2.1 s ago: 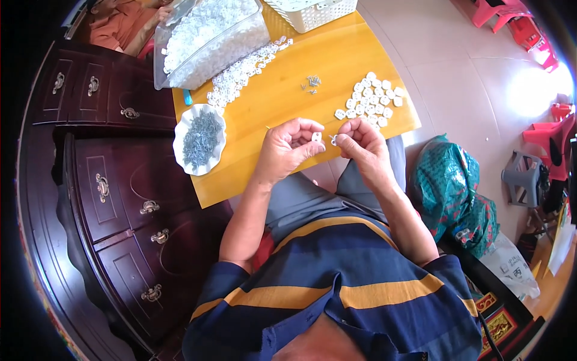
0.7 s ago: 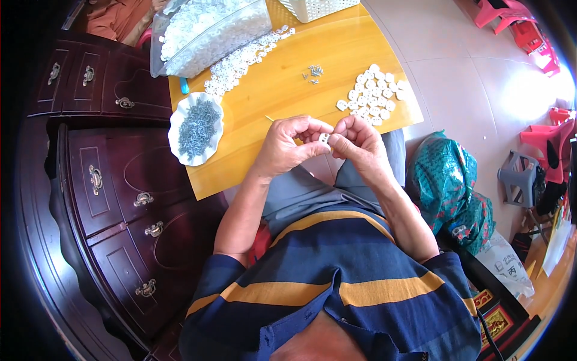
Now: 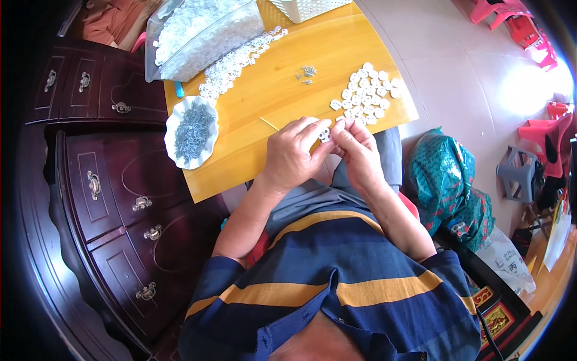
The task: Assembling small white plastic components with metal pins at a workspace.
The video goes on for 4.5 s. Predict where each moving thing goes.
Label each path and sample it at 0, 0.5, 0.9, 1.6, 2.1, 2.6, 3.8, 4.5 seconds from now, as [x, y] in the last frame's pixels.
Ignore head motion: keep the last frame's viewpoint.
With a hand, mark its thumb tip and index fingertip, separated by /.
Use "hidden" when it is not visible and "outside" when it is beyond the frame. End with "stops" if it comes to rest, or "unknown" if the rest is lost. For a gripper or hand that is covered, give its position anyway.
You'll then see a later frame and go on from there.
small white square plastic housing: [325, 135] [326, 139] [327, 137] [330, 136] [336, 140] [339, 138] hidden hidden
bunch of assembled white plastic components: [360, 106] [360, 106] [360, 106] [360, 106] [360, 106] [360, 106] [360, 106] [368, 151]
left hand: [329, 141]/[328, 122] [335, 145]/[332, 128] [332, 143]/[332, 127] [335, 141]/[336, 127] [341, 143]/[342, 131] [343, 145]/[343, 130] [359, 157]/[363, 123] [349, 139]/[346, 104]
right hand: [337, 128]/[338, 129] [336, 131]/[339, 131] [338, 130]/[339, 129] [341, 133]/[344, 130] [347, 136]/[351, 136] [351, 135]/[354, 133] [379, 130]/[359, 123] [373, 130]/[357, 127]

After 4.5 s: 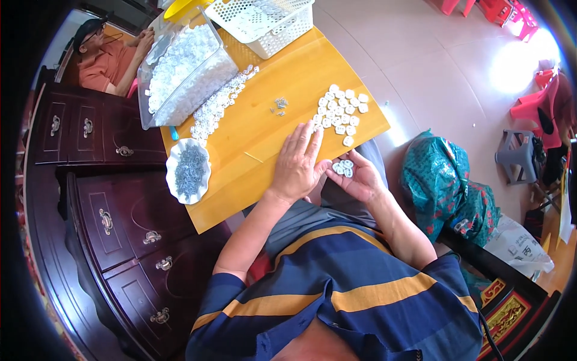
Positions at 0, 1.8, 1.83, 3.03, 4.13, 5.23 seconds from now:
bunch of assembled white plastic components: [343, 168] [354, 165] [355, 166] [350, 163] hidden [375, 67]
left hand: [328, 160]/[318, 128] [347, 174]/[352, 152] [348, 176]/[355, 155] [342, 153]/[334, 119] [364, 162]/[367, 131] [324, 158]/[317, 135]
right hand: [353, 146]/[337, 146] [351, 144]/[336, 140] [351, 143]/[336, 140] [353, 145]/[341, 142] [356, 143]/[340, 138] [386, 46]/[375, 44]

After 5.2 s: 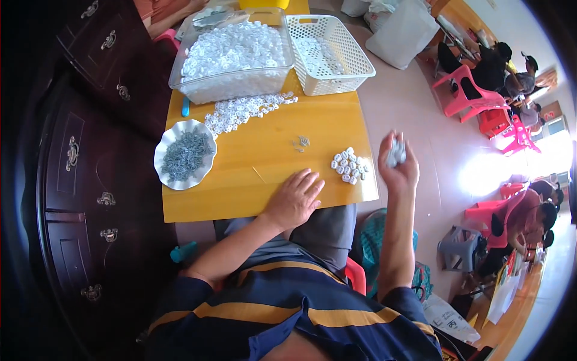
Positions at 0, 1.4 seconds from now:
bunch of assembled white plastic components: [350, 166] [367, 171]
left hand: [319, 203]/[321, 182] [373, 181]/[376, 156]
right hand: [405, 139]/[401, 135] [386, 150]/[368, 142]

